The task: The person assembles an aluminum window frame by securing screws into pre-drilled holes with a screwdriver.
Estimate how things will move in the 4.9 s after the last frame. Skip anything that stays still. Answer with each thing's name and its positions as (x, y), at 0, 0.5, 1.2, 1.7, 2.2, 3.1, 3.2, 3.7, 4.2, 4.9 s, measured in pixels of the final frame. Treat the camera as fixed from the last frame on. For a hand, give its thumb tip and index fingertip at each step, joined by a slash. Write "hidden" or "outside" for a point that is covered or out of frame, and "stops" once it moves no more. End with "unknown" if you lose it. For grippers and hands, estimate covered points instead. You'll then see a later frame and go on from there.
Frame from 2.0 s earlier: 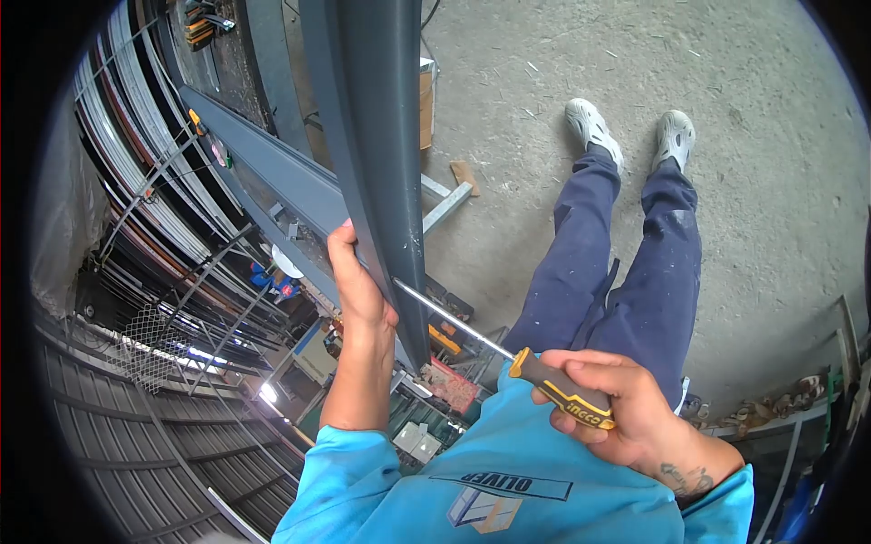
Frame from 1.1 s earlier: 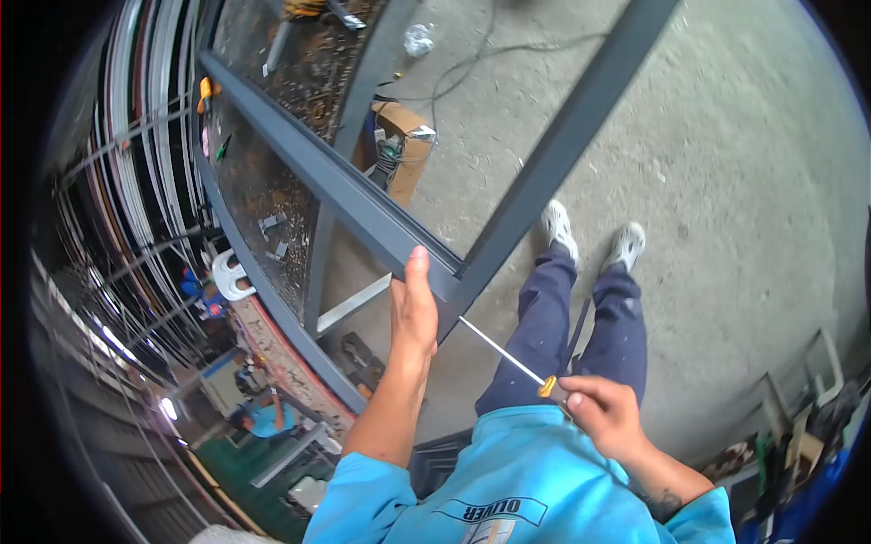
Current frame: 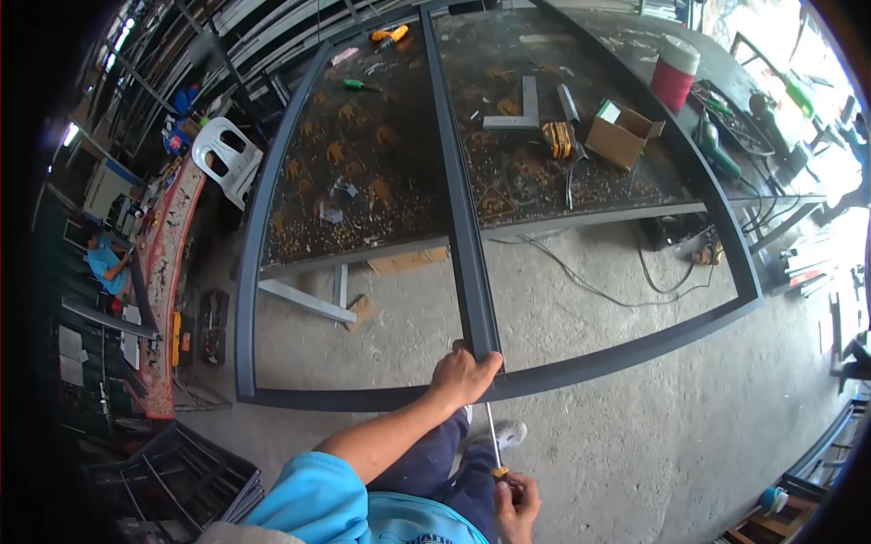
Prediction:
yellow and black screwdriver: (498, 466) (501, 471) (501, 470) (499, 470) (496, 467) (513, 476) (512, 476) (518, 475) (498, 471) (509, 470)
left hand: (492, 366)/(487, 360) (498, 355)/(474, 356) (499, 356)/(476, 358) (501, 356)/(480, 363) (494, 362)/(481, 356) (487, 350)/(466, 343) (496, 356)/(463, 342) (491, 353)/(477, 360) stops
right hand: (499, 487)/(509, 471) (504, 490)/(511, 474) (515, 482)/(509, 476) (514, 482)/(503, 476) (504, 481)/(504, 469) (512, 500)/(517, 486) (510, 499)/(519, 486) (523, 497)/(526, 487) (512, 483)/(500, 486) (517, 488)/(512, 477)

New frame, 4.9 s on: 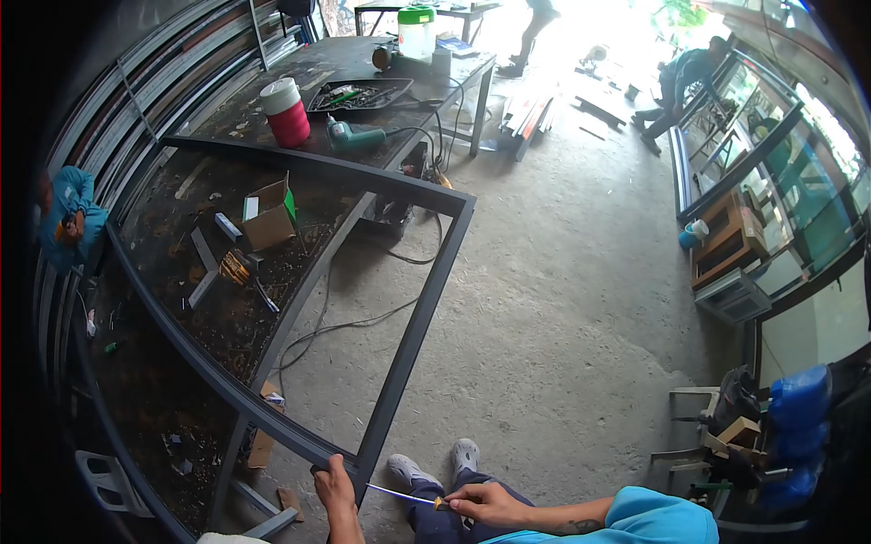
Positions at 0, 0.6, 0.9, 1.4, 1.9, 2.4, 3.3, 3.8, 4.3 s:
yellow and black screwdriver: (434, 502) (439, 503) (436, 506) (500, 494) (656, 504) (649, 526) outside (476, 502) (430, 455)
left hand: (334, 456)/(340, 465) (336, 452)/(322, 459) (338, 453)/(327, 458) (335, 453)/(340, 464) (333, 448)/(333, 458) (336, 456)/(336, 461) (340, 449)/(344, 457) (343, 470)/(335, 460) (358, 463)/(362, 460)
right hand: (453, 506)/(446, 502) (465, 518)/(449, 500) (458, 516)/(448, 504) (506, 513)/(484, 488) (670, 541)/(600, 440) outside/(560, 483) outside/(413, 520) outside/(204, 522) (424, 483)/(415, 423)

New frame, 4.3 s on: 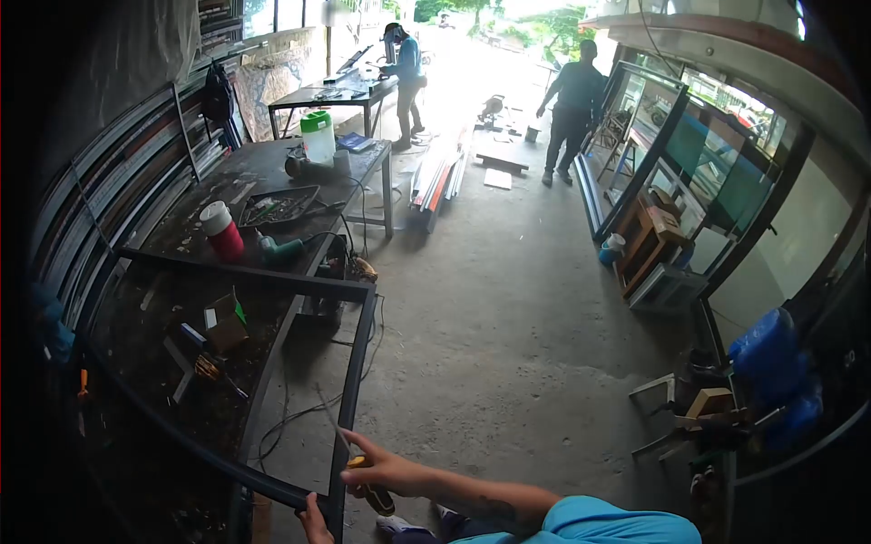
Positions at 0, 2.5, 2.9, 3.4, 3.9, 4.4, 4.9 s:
yellow and black screwdriver: (355, 461) (298, 197) (299, 195) (301, 197) (293, 197) (273, 239) (342, 452)
left hand: (331, 503)/(336, 503) (316, 489)/(309, 498) (297, 485)/(287, 492) (285, 481)/(272, 488) (341, 464)/(343, 494) (299, 416)/(294, 420) (342, 480)/(340, 470)
right hand: (350, 475)/(345, 445) (289, 198)/(290, 199) (292, 197)/(293, 197) (292, 199)/(294, 198) (289, 198)/(292, 196) (271, 252)/(269, 253) (342, 477)/(345, 474)

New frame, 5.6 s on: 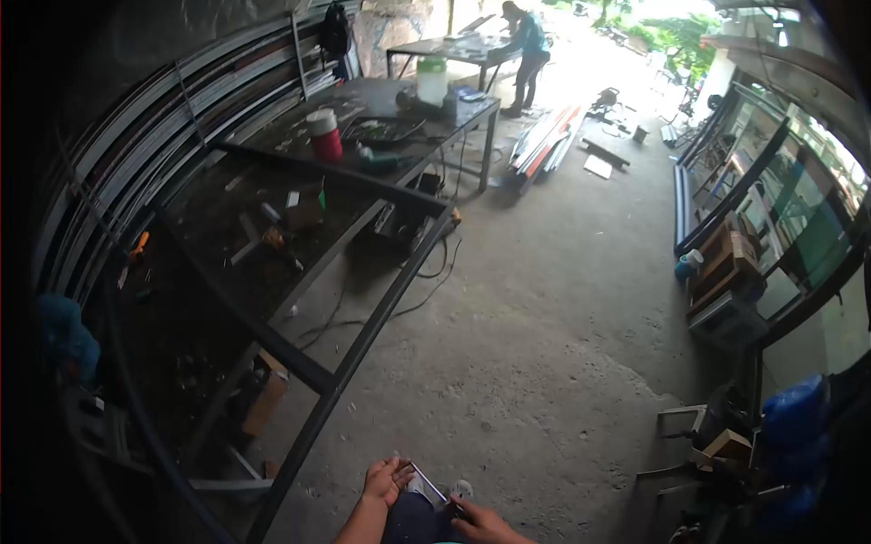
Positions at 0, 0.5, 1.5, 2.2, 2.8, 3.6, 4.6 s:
yellow and black screwdriver: (448, 502) (433, 485) (428, 463) (411, 435) (387, 429) (385, 422) (395, 418)
small metal screw: hidden (399, 464) (396, 426) (377, 390) (342, 389) (340, 386) hidden
left hand: (394, 458)/(399, 458) (395, 460)/(399, 462) (393, 430)/(394, 430) (324, 397)/(325, 395) (321, 398)/(325, 395) (319, 400)/(327, 392) (315, 405)/(325, 389)
right hand: (452, 522)/(452, 499) (442, 498)/(436, 482) (433, 477)/(432, 460) (415, 452)/(417, 430) (397, 447)/(391, 421) (402, 445)/(399, 420) (409, 419)/(408, 411)

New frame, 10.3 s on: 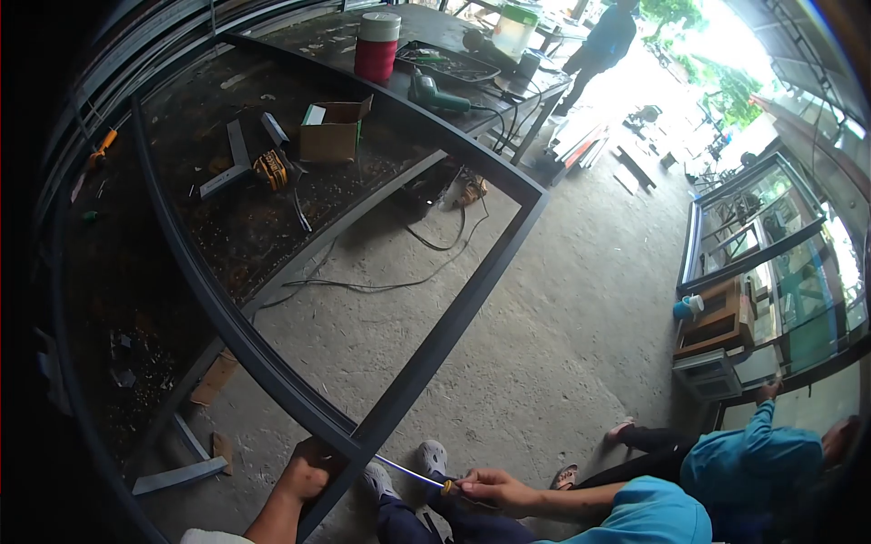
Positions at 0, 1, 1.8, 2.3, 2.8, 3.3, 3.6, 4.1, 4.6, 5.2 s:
left hand: (330, 466)/(346, 443) (328, 466)/(339, 449) (332, 465)/(339, 450) (334, 459)/(344, 443) (345, 450)/(355, 441) (341, 460)/(348, 444) (340, 460)/(344, 446) (332, 458)/(342, 445) (327, 461)/(340, 458) (323, 462)/(332, 451)
right hand: (466, 488)/(457, 483) (466, 487)/(451, 493) (463, 483)/(454, 489) (467, 501)/(466, 489) (463, 501)/(461, 493) (461, 497)/(458, 493) (464, 513)/(457, 486) (459, 511)/(457, 493) (469, 513)/(459, 491) (477, 523)/(456, 497)

